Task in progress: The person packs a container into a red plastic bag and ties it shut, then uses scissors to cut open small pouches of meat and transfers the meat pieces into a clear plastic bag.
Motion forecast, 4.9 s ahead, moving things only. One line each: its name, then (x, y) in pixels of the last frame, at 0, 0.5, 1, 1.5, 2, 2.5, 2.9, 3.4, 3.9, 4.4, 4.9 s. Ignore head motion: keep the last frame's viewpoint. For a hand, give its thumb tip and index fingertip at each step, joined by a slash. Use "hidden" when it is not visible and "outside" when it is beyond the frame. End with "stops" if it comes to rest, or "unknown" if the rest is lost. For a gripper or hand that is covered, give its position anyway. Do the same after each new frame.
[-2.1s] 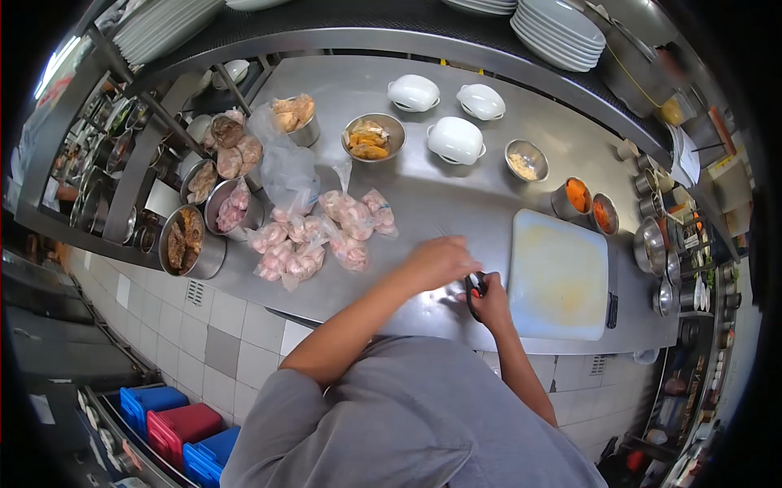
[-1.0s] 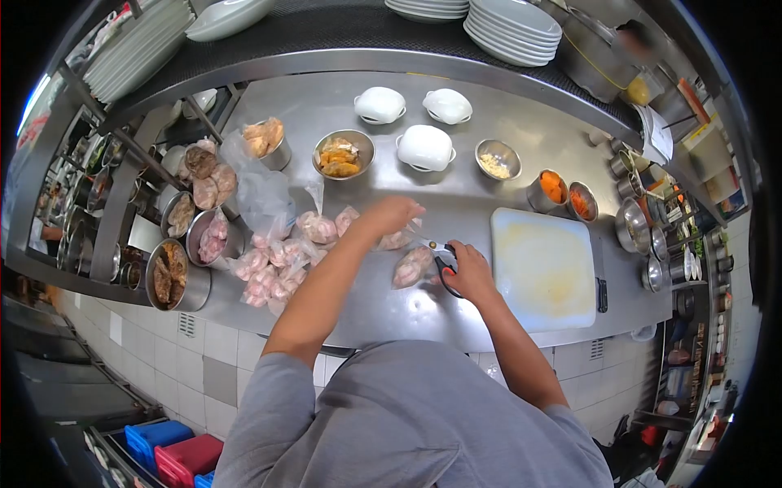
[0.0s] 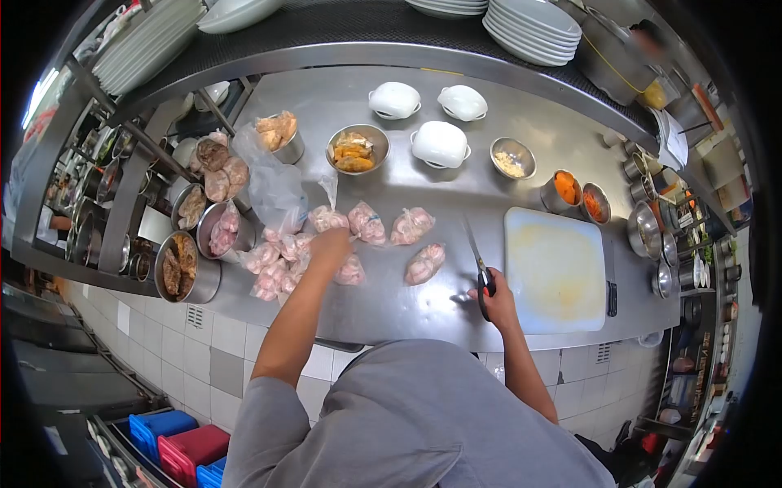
black and red scissors: (481, 267) (440, 281) (423, 268) (434, 263) (421, 286) (434, 267) (417, 234) (404, 230) (445, 236) (457, 263) (429, 251)
small pouch of raw meat: (367, 223) (373, 236) (395, 261) (380, 263) stops
small pouch of raw meat: (349, 268) (349, 268) (349, 268) (349, 268) (340, 267) (369, 231) (382, 216) (380, 229) (383, 218) stops
small pouch of raw meat: (326, 220) (326, 220) (326, 220) (326, 220) (326, 220) (326, 220) (326, 220) (326, 220) (336, 224) (364, 219) (379, 239)
bunch of clear plastic scraps: hidden hidden hidden (352, 194) (319, 246) (359, 196) (384, 185) (400, 199) (332, 181) (349, 190) (399, 204)
left hand: (351, 243)/(345, 235) (368, 221)/(368, 213) (396, 246)/(402, 239) (352, 204)/(355, 192) (333, 256)/(322, 257) (367, 205)/(360, 211) (392, 187)/(382, 185) (406, 199)/(394, 202) (349, 184)/(332, 184) (359, 197)/(349, 201) (404, 211)/(393, 207)
right hand: (468, 289)/(487, 270) (444, 306)/(457, 273) (430, 284)/(435, 255) (436, 286)/(446, 259) (426, 315)/(436, 281) (440, 291)/(449, 259) (427, 252)/(435, 226) (412, 247)/(420, 220) (443, 256)/(454, 236) (450, 292)/(468, 261) (438, 275)/(446, 247)

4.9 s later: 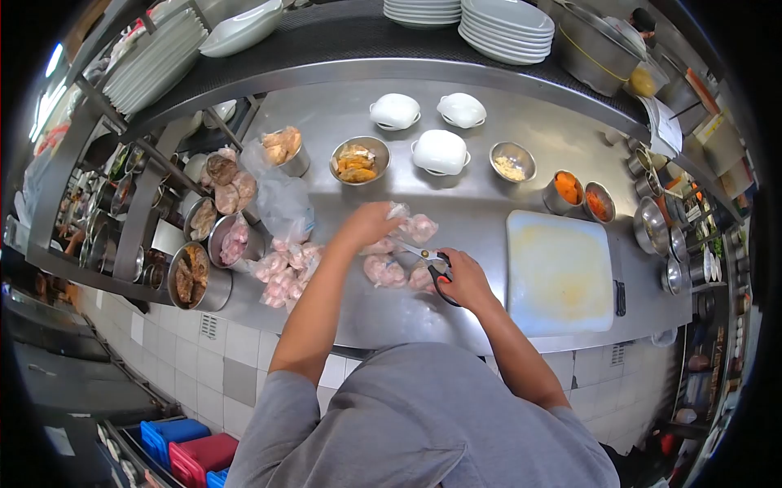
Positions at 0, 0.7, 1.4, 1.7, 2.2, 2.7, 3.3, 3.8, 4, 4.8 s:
black and red scissors: (428, 255) (423, 257) (464, 270) (451, 263) (431, 247) (417, 242) (458, 259) (456, 268) (447, 281) (374, 278)
small pouch of raw meat: (379, 245) (393, 256) (406, 259) stops
small pouch of raw meat: hidden (304, 286) (309, 286) (346, 254) (381, 232) (400, 240) (389, 228) stops
small pouch of raw meat: hidden (303, 255) (303, 255) (303, 255) (303, 255) (303, 255) (303, 255) (313, 255) (328, 265) (349, 278)
bunch of clear plastic scraps: (397, 211) (352, 240) (313, 266) (322, 228) (398, 194) (409, 212) (305, 244) (302, 245) (308, 242) (353, 251)
left hand: (402, 217)/(392, 214) (415, 228)/(405, 226) (318, 276)/(308, 267) (331, 236)/(330, 234) (403, 201)/(399, 198) (404, 218)/(402, 206) (321, 247)/(315, 243) (312, 249)/(303, 243) (320, 246)/(316, 246) (352, 255)/(351, 249)
right hand: (437, 278)/(445, 251) (433, 276)/(436, 250) (455, 295)/(470, 270) (444, 291)/(459, 260) (442, 268)/(448, 241) (420, 261)/(426, 233) (452, 283)/(462, 258) (449, 296)/(465, 268) (443, 309)/(457, 277) (381, 293)/(384, 263)

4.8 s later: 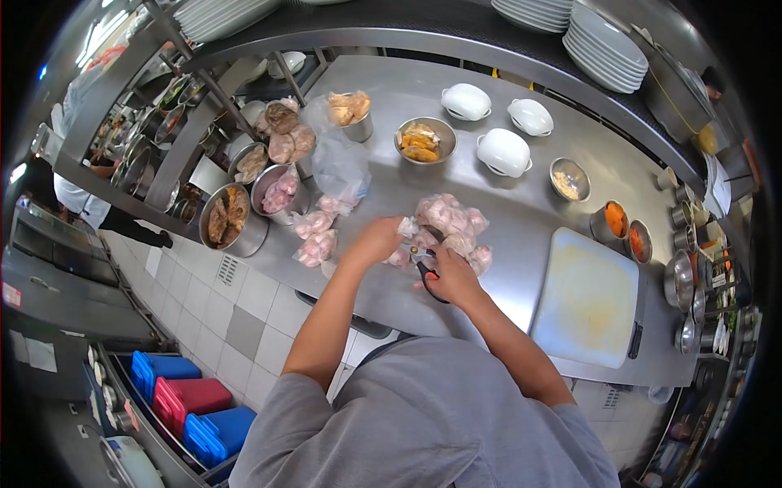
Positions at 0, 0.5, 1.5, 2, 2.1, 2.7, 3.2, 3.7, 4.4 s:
black and red scissors: (422, 259) (463, 269) (452, 258) (439, 233) (439, 231) (477, 242) (493, 261) (410, 274) (401, 261)
small pouch of raw meat: (316, 248) (322, 246) (405, 228) (418, 228) (419, 228) (408, 222) stops
small pouch of raw meat: (313, 224) (313, 224) (313, 224) (313, 224) (313, 224) (308, 226) (304, 227) (355, 258) (360, 260)
small pouch of raw meat: (335, 205) (335, 205) (335, 205) (335, 205) (335, 205) (335, 205) (335, 205) (335, 205) (320, 245)
bunch of clear plastic scraps: (407, 227) (326, 239) (407, 196) (430, 206) (430, 206) (343, 184) (341, 201) (346, 224) (319, 220)
left hand: (406, 230)/(405, 224) (331, 248)/(328, 235) (414, 207)/(407, 201) (419, 209)/(418, 200) (418, 211)/(420, 201) (364, 190)/(357, 180) (346, 205)/(341, 195) (356, 233)/(353, 228) (338, 226)/(336, 222)
right hand: (425, 275)/(434, 246) (456, 293)/(467, 267) (459, 281)/(471, 249) (447, 255)/(455, 224) (447, 255)/(454, 225) (474, 261)/(487, 237) (481, 287)/(501, 264) (420, 298)/(428, 265) (409, 279)/(412, 255)

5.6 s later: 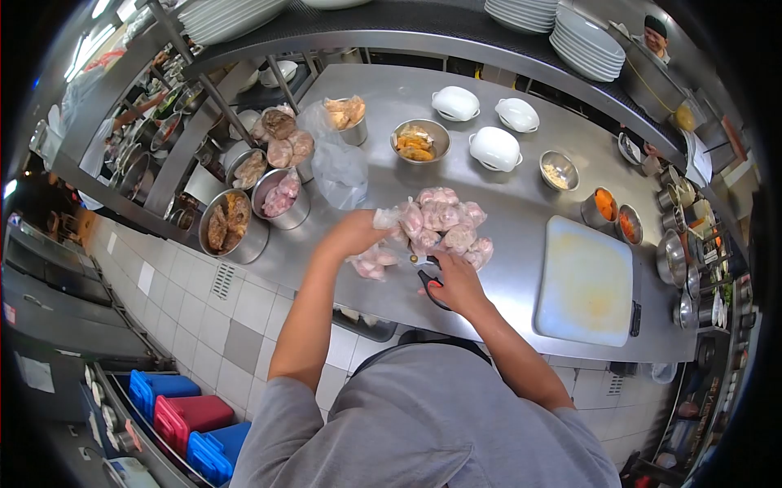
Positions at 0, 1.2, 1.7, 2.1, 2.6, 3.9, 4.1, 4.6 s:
black and red scissors: (418, 261) (503, 315) (569, 359) (573, 463) outside (660, 444) (671, 432) (722, 357)
small pouch of raw meat: (380, 253) (421, 270) (421, 270) hidden hidden hidden hidden hidden
bunch of clear plastic scraps: (386, 220) (411, 267) (511, 320) (577, 416) (600, 413) (683, 365) hidden hidden
left hand: (393, 228)/(389, 221) (415, 278)/(409, 271) (526, 328)/(519, 328) (580, 425)/(577, 422) (601, 421)/(593, 419) (690, 360)/(685, 359) (689, 360)/(686, 358) (685, 377)/(682, 372)
right hand: (423, 286)/(436, 250) (496, 335)/(513, 318) (562, 375)/(572, 364) (577, 461)/(567, 460) outside (661, 444)/(657, 448) (671, 432)/(667, 436) (720, 373)/(726, 359)

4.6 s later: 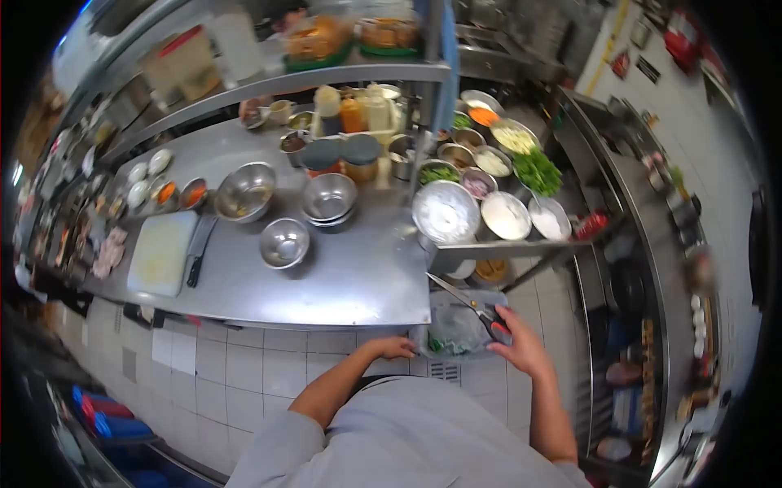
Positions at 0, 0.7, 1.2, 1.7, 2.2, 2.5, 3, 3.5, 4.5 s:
black and red scissors: (474, 305) (363, 90) hidden hidden hidden hidden hidden hidden hidden
left hand: (413, 355)/(417, 346) (262, 410)/(265, 410) (249, 394)/(251, 393) (239, 413)/(242, 413) (173, 373)/(176, 373) (180, 402)/(184, 403) (135, 392)/(138, 393) (100, 361)/(104, 361) (47, 206)/(47, 204)
right hand: (492, 345)/(501, 305) (369, 111)/(372, 110) (382, 122)/(389, 119) (344, 130)/(351, 118) (143, 295)/(142, 293) (123, 347)/(122, 347) (98, 352)/(101, 353) (89, 335)/(92, 336) (78, 269)/(82, 267)

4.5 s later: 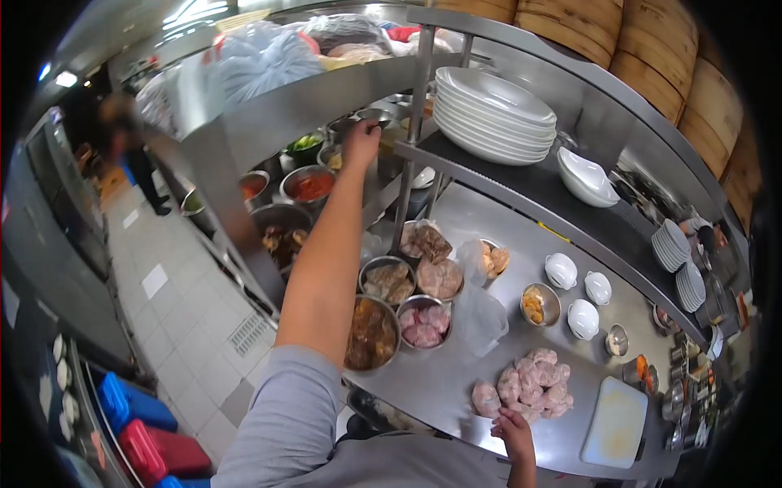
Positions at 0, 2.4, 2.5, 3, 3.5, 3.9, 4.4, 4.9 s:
plastic container with yellow lid: hidden (383, 159) (383, 159) (372, 146) (357, 128) (357, 139) (387, 221) (496, 406)
left hand: (379, 127)/(375, 120) (360, 89)/(367, 95) (354, 90)/(361, 96) unknown
right hand: (503, 416)/(501, 409) (459, 477)/(458, 475) (461, 475)/(459, 474) (475, 478)/(473, 477) (472, 487)/(469, 485) (477, 487)/(472, 485) (502, 464)/(498, 463) (539, 429)/(536, 415)

